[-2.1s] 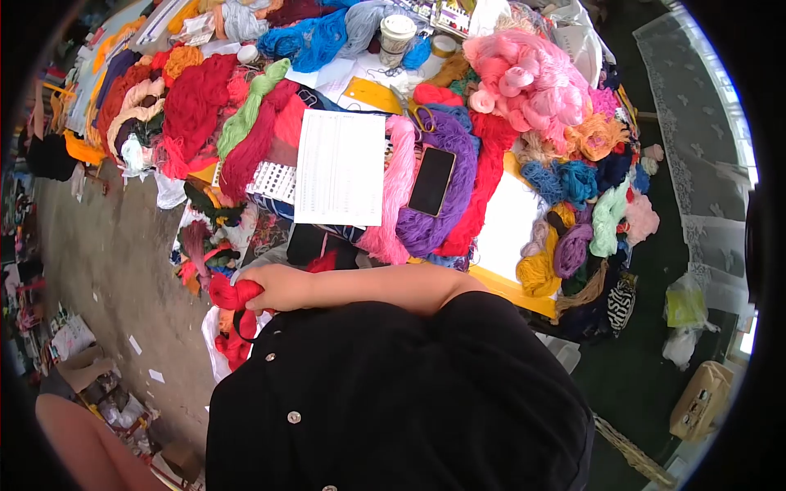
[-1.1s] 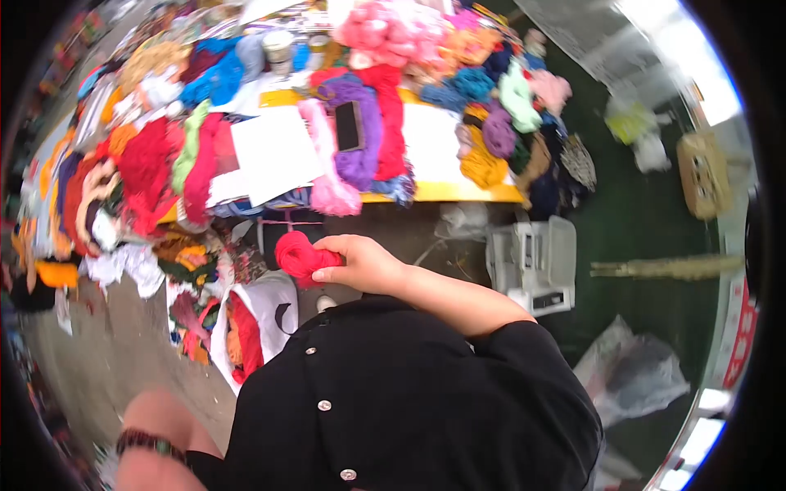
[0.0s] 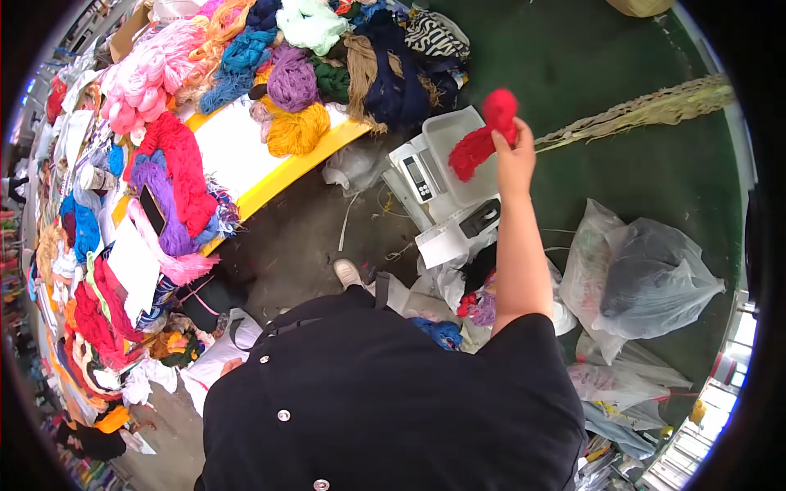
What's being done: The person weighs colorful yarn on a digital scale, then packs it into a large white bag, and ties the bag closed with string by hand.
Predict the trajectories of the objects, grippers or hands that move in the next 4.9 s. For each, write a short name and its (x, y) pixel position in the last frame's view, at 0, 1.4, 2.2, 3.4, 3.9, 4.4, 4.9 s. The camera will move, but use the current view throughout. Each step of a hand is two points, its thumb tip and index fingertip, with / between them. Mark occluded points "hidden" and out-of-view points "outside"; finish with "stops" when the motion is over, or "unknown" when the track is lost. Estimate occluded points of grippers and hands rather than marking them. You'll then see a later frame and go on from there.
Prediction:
small red yarn skein: (488, 129) (457, 159) (455, 156) (117, 337) (161, 423) (219, 396) (219, 396)
large white bag: (221, 358) (221, 358) (221, 358) (221, 358) (243, 376) stops
left hand: (237, 359)/(236, 355) (245, 351)/(243, 348) (247, 357)/(247, 354) (269, 407)/(274, 407) (260, 434)/(269, 424) (271, 425)/(272, 420) (273, 417)/(275, 412)
right hand: (496, 132)/(508, 119) (445, 207)/(449, 204) (458, 178)/(459, 175) (97, 381)/(88, 362) (161, 458)/(153, 463) (218, 415)/(218, 419) (200, 321)/(201, 317)

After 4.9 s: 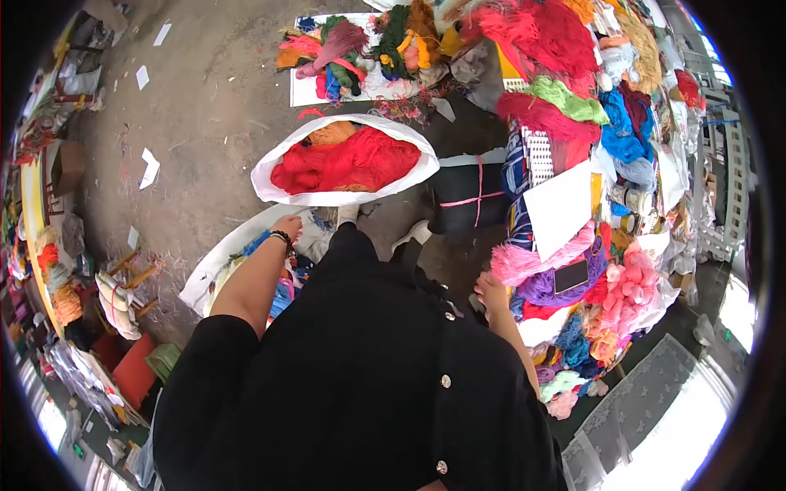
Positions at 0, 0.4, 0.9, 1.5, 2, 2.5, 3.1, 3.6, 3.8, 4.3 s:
left hand: (299, 221)/(303, 220) (348, 225)/(347, 226) (400, 230)/(397, 228) (695, 362)/(685, 375) (680, 386)/(678, 390) (581, 307)/(575, 301) (572, 269)/(566, 266) (580, 239)/(576, 234) (591, 155)/(590, 147) (576, 57)/(584, 41)
right hand: (478, 278)/(478, 274) (510, 290)/(510, 286) (514, 284)/(512, 281) (503, 289)/(502, 287) (504, 316)/(502, 316) (573, 294)/(567, 294) (565, 289)/(562, 286) (563, 292)/(560, 287) (586, 290)/(590, 291) (633, 113)/(648, 109)

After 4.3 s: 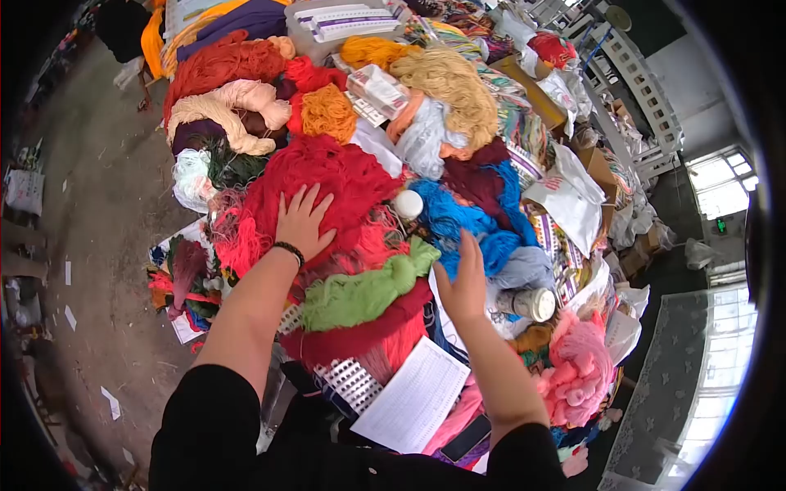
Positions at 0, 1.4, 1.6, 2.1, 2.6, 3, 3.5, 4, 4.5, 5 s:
knotted purple yarn skein: hidden hidden hidden (414, 114) (414, 114) (421, 114) (466, 116) (505, 224) (571, 457) (485, 443)
tan yarn bundle: (452, 90) (433, 81) (452, 89) (487, 115) (522, 147) (524, 163) stops
peach yarn bundle: (407, 115) (407, 115) (407, 115) (473, 138) (467, 137) (470, 148) stops
right hand: (440, 266)/(465, 236) (448, 101)/(459, 77) (467, 105)/(482, 87) (464, 145)/(476, 132) (509, 146)/(520, 138) (426, 125)/(424, 108) (496, 120)/(499, 110) (551, 220)/(546, 210) (594, 480)/(604, 455) (490, 446)/(489, 445)

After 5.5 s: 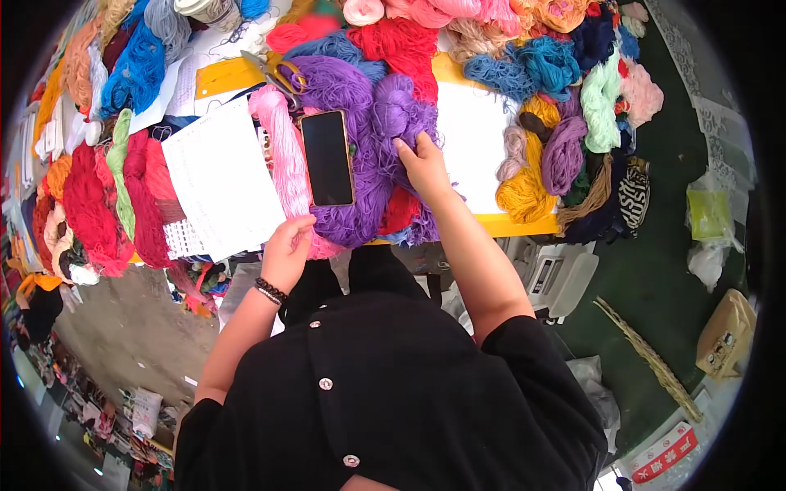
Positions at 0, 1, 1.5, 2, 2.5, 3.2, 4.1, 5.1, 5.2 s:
knotted purple yarn skein: (405, 133) (145, 290) (107, 361) (122, 237) (99, 181) (85, 122) stops
large purple yarn bundle: (350, 147) (350, 147) (350, 147) (350, 147) (350, 147) (369, 132) (371, 126) (594, 207) (645, 254)
right hand: (399, 144)/(402, 141) (234, 382)/(151, 299) (149, 389)/(133, 367) (65, 265)/(67, 266) (123, 99)/(121, 89) (339, 115)/(374, 98) (400, 108)/(386, 96) (724, 328)/(734, 277) unknown

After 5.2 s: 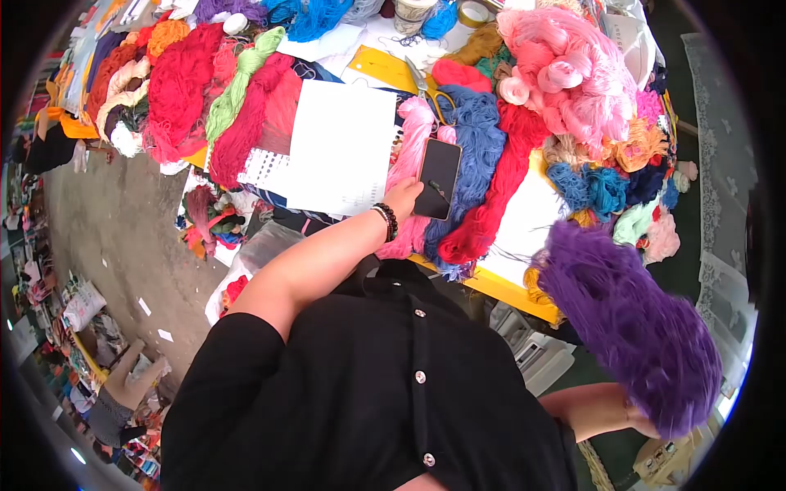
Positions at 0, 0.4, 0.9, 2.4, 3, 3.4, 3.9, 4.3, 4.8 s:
large purple yarn bundle: (632, 325) (628, 350) (570, 421) (220, 326) (241, 314) (225, 283) (246, 298) (243, 307) (238, 309)
large white bag: (249, 264) (249, 264) (249, 264) (242, 306) (249, 293) (231, 279) (254, 282) stops
left hand: (420, 182)/(427, 187) (437, 212)/(430, 181) (440, 365)/(468, 311) (236, 345)/(224, 337) (265, 285)/(264, 274) (241, 263)/(239, 251) (240, 298)/(240, 273) (253, 304)/(243, 283) (246, 331)/(242, 319)
right hand: (691, 406)/(704, 387) (694, 428)/(712, 409) (687, 376)/(719, 331) (235, 303)/(220, 291) (240, 276)/(250, 277) (221, 257)/(231, 253) (306, 284)/(309, 281) (348, 267)/(350, 266) (357, 222)/(363, 206)

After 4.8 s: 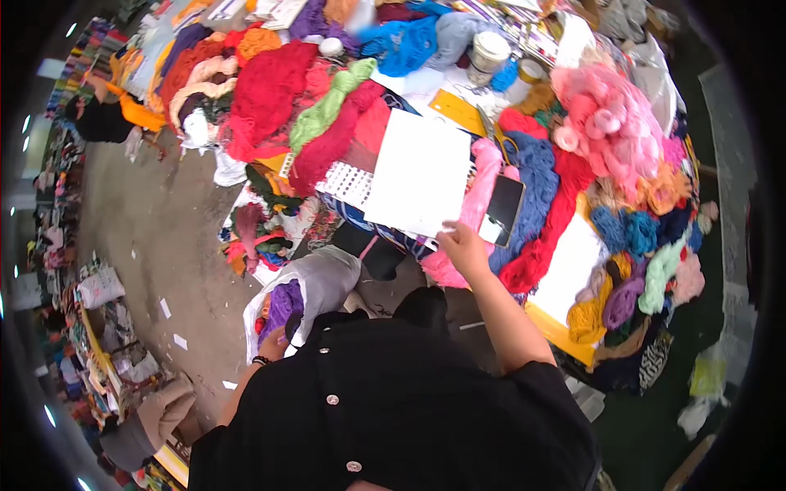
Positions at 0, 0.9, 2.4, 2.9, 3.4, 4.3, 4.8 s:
light green yarn skein: (329, 104) (286, 103) (248, 330) (281, 302) stops
slate blue yarn bundle: (531, 194) (531, 194) (531, 194) (531, 194) (531, 194) (530, 198) (548, 200)
large white bag: (301, 295) (296, 292) (243, 321) (287, 310) (298, 289) (313, 283) (311, 285)
left hand: (288, 341)/(285, 328) (247, 313)/(243, 303) (239, 360)/(231, 353) (283, 364)/(280, 361) (300, 314)/(299, 306) (300, 316)/(297, 313) (307, 311)/(309, 307)
right hand: (437, 236)/(442, 224) (277, 134)/(273, 118) (264, 311)/(259, 298) (329, 263)/(333, 255) (399, 260)/(400, 253) (535, 206)/(546, 201) (573, 203)/(580, 205)

